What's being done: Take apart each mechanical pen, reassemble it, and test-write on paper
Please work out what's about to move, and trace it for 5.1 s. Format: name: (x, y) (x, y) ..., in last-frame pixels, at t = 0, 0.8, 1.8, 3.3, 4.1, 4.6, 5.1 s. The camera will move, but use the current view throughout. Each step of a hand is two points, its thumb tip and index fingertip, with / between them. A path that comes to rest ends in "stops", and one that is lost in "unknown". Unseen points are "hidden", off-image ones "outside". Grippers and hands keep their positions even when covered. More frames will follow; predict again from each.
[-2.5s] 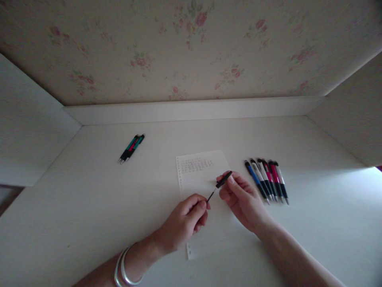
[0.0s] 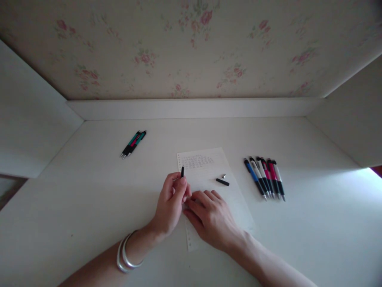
purple click pen: (181, 183) (191, 199) (201, 204) (199, 201) (199, 203) (201, 206) (203, 209)
black inner pen barrel section: (183, 172) (200, 189) (209, 193) hidden (229, 194) (232, 187) (224, 192)
left hand: (185, 178)/(186, 182) (204, 195)/(202, 193) (208, 202)/(209, 201) (205, 200)/(209, 206) (206, 201)/(209, 209) (208, 204)/(210, 213) (211, 207)/(210, 220)
right hand: (187, 210)/(186, 208) (205, 191)/(203, 181) (214, 194)/(212, 170) (220, 179)/(215, 181) (212, 186)/(206, 190) (240, 173)/(225, 172) (233, 178)/(217, 177)

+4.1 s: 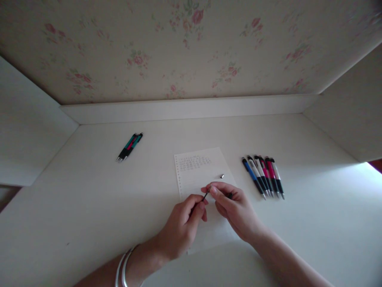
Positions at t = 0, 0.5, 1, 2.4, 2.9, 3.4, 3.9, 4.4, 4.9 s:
purple click pen: (198, 205) (199, 208) (201, 211) (197, 213) (198, 215) (197, 213) (195, 202) (193, 196) (196, 200)
black inner pen barrel section: (227, 195) (230, 188) (222, 193) (205, 207) (210, 206) (205, 208) (199, 195) (196, 190) (199, 195)
left hand: (204, 202)/(208, 211) (206, 205)/(209, 215) (209, 209)/(209, 222) (208, 214)/(209, 210) (210, 216)/(208, 212) (208, 214)/(208, 214) (193, 197)/(199, 212) (195, 193)/(199, 197) (200, 200)/(201, 203)
right hand: (209, 188)/(204, 191) (237, 173)/(222, 172) (230, 178)/(214, 178) (209, 203)/(207, 203) (206, 210)/(208, 211) (208, 218)/(203, 195) (236, 172)/(228, 179) (213, 190)/(208, 187) (221, 180)/(217, 179)

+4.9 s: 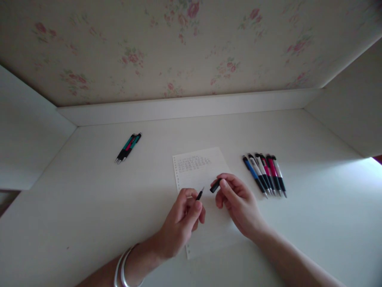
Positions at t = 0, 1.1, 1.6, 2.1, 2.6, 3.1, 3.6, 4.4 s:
black inner pen barrel section: (199, 195) (206, 199) (206, 199) (207, 199) hidden hidden hidden hidden
black rubber grip sleeve: (215, 186) (216, 184) (217, 183) (216, 187) (202, 197) (203, 194) (204, 196) (207, 199)
silver pen tip cone: hidden hidden hidden hidden hidden hidden (215, 185) (212, 194)
left hand: (200, 201)/(201, 203) (204, 202)/(205, 208) (205, 203)/(205, 212) (205, 200)/(204, 216) (205, 200)/(205, 211) (202, 198)/(205, 213) (205, 199)/(204, 217) (207, 201)/(205, 219)
right hand: (221, 180)/(217, 178) (222, 178)/(219, 175) (223, 178)/(219, 176) (222, 184)/(219, 180) (207, 202)/(212, 175) (223, 180)/(215, 179) (221, 181)/(217, 181) (214, 192)/(211, 185)

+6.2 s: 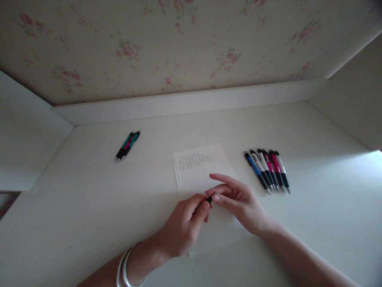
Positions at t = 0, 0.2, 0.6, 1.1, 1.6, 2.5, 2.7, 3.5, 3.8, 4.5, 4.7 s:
purple click pen: (204, 204) (208, 206) (213, 200) (228, 207) (218, 189) (225, 230) (222, 220) (217, 199) (219, 202) (258, 177) (256, 178)
black rubber grip sleeve: (209, 200) (213, 203) (224, 189) (232, 189) (230, 179) hidden hidden (225, 176) (222, 177) (236, 168) (231, 174)
silver pen tip cone: (214, 195) (218, 199) (232, 180) (237, 173) hidden hidden hidden (228, 168) (224, 169) (227, 165) (220, 173)
lined sheet of paper: (208, 195) (208, 195) (208, 195) (208, 195) (208, 195) (208, 195) (208, 195) (208, 195) (208, 195) (217, 198) (220, 202)
left hand: (209, 201)/(208, 219) (209, 204)/(208, 220) (213, 204)/(214, 213) (227, 251)/(237, 232) (204, 202)/(213, 192) (222, 233)/(211, 247) (223, 230)/(205, 236) (227, 227)/(222, 218) (233, 243)/(216, 238) (233, 260)/(234, 262) (232, 255)/(225, 261)
right hand: (216, 199)/(211, 176) (216, 203)/(214, 181) (232, 182)/(225, 172) (234, 174)/(227, 178) (240, 169)/(229, 170) (255, 181)/(260, 219) (247, 173)/(251, 207) (221, 179)/(213, 175) (218, 182)/(209, 175) (243, 173)/(234, 171) (237, 158)/(221, 171)

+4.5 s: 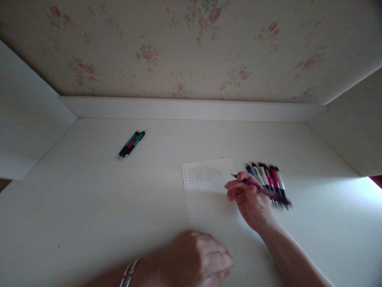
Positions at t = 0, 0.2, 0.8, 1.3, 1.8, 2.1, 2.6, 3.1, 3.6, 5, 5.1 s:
purple click pen: (263, 191) (260, 192) (242, 180) (240, 179) (241, 180) (243, 181) (231, 231) (222, 220) (219, 199) (249, 181) (249, 181)
black rubber grip sleeve: (242, 179) (235, 185) (222, 181) (221, 180) (222, 180) (224, 181) (230, 203) (226, 200) hidden (251, 192) (251, 192)
silver pen tip cone: (233, 175) (223, 182) (217, 181) (216, 179) (218, 179) (220, 180) (230, 191) hidden hidden hidden hidden
teal click pen: (128, 144) (128, 144) (128, 144) (128, 144) (128, 144) (128, 144) hidden hidden hidden (128, 132) (142, 143)
left hand: (231, 274)/(232, 276) (231, 268)/(223, 275) (231, 268)/(220, 272) (229, 267)/(220, 271) (229, 267)/(223, 271) (229, 268)/(222, 270) (238, 281)/(226, 237) (229, 269)/(234, 251) (204, 222)/(207, 197) (132, 138)/(130, 143) (143, 147)/(143, 152)
right hand: (249, 185)/(238, 182) (242, 169)/(224, 181) (223, 174)/(222, 179) (223, 173)/(221, 178) (224, 173)/(223, 179) (225, 175)/(224, 181) (213, 204)/(225, 216) (220, 199)/(219, 192) (233, 203)/(225, 188) (233, 197)/(225, 195) (227, 203)/(218, 201)

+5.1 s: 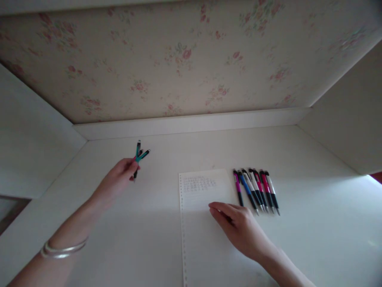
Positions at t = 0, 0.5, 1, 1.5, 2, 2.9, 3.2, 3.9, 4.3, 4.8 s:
teal click pen: (137, 159) (193, 202) (188, 202) (186, 205) (183, 208) (180, 207) (180, 209) (182, 219) (182, 217) (184, 208)
left hand: (138, 163)/(139, 167) (196, 201)/(199, 199) (193, 205)/(190, 199) (196, 210)/(192, 202) (197, 213)/(197, 205) (193, 212)/(192, 204) (195, 214)/(193, 206) (202, 222)/(201, 215) (201, 218)/(199, 216) (203, 227)/(196, 224)
right hand: (214, 210)/(207, 209) (207, 211)/(199, 218) (210, 203)/(211, 219) (210, 201)/(213, 218) (220, 196)/(211, 209) (216, 208)/(210, 209) (217, 204)/(213, 222) (209, 210)/(216, 235) (209, 213)/(217, 234) (210, 210)/(215, 230)

